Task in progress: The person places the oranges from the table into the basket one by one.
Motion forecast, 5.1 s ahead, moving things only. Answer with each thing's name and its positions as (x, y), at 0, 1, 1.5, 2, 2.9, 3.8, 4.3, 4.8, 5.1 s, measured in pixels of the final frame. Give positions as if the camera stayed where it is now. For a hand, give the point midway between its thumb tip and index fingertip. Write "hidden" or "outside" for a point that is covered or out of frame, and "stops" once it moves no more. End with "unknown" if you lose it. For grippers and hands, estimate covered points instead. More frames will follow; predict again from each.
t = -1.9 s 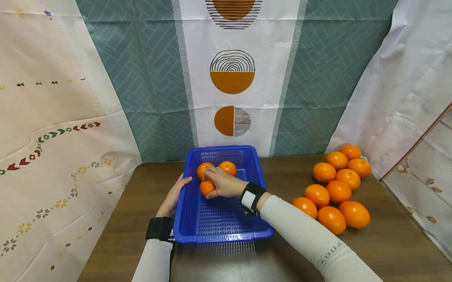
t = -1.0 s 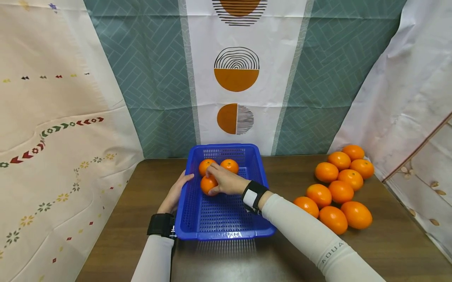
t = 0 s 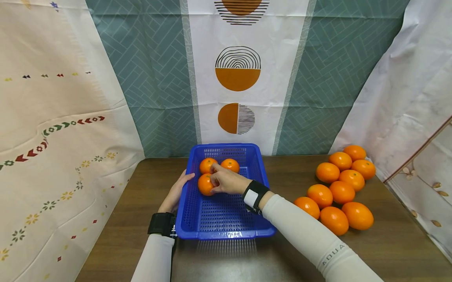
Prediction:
right hand: (211, 191) (210, 189) (208, 181) (210, 166) (233, 148) (276, 159) (282, 190) (289, 202) (291, 208)

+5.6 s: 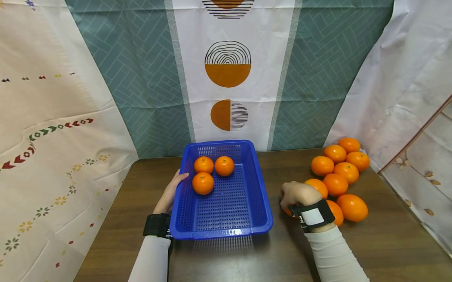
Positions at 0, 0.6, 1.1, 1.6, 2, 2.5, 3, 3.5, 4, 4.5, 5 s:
orange: (294, 204) (283, 197) (284, 197) (283, 180) (280, 169) (277, 163) (260, 155) (234, 158) (223, 166) (227, 178) (229, 184)
right hand: (282, 203) (270, 199) (271, 198) (269, 180) (266, 168) (263, 162) (247, 155) (222, 161) (210, 167) (216, 178) (219, 186)

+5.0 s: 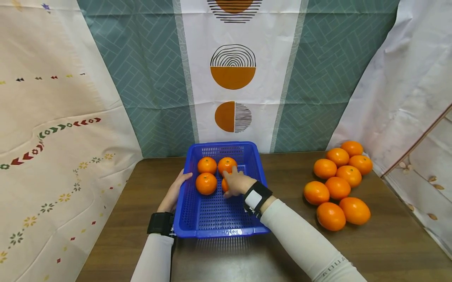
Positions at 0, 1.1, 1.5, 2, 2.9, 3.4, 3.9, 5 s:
right hand: (222, 186) (218, 184) (220, 183) (222, 174) (245, 153) (269, 153) (299, 166) (303, 183)

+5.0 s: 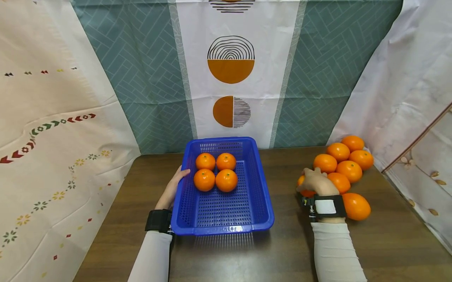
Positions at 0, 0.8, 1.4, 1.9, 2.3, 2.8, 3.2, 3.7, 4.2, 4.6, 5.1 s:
orange: (309, 186) (302, 185) (299, 183) (297, 174) (297, 167) (291, 161) (279, 158) (260, 156) (236, 170) (235, 186) (228, 197)
right hand: (302, 179) (291, 185) (287, 183) (285, 174) (285, 166) (280, 159) (269, 156) (248, 156) (225, 172) (222, 190) (215, 203)

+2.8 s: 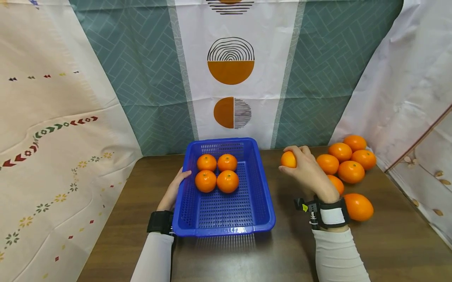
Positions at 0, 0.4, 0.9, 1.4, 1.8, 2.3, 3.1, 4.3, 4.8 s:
orange: (292, 161) (280, 158) (260, 156) (237, 170) (236, 186) (229, 197) (204, 201) stops
right hand: (281, 159) (270, 156) (248, 157) (226, 173) (223, 191) (217, 204) (194, 207) (198, 207) (198, 207)

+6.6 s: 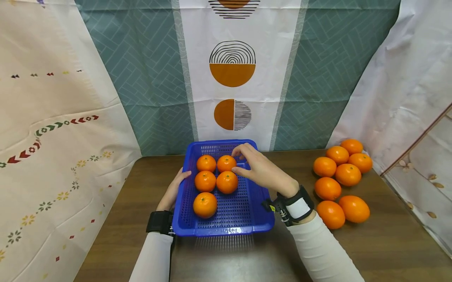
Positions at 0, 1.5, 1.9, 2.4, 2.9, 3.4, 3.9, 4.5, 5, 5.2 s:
orange: (328, 189) (328, 189) (328, 189) (328, 189) (326, 187) (323, 182) (319, 166) (292, 160) (280, 160) (276, 161)
right hand: (231, 164) (322, 164) (321, 172) (319, 185) (317, 185) (315, 180) (310, 163) (287, 157) (273, 158) (269, 159)

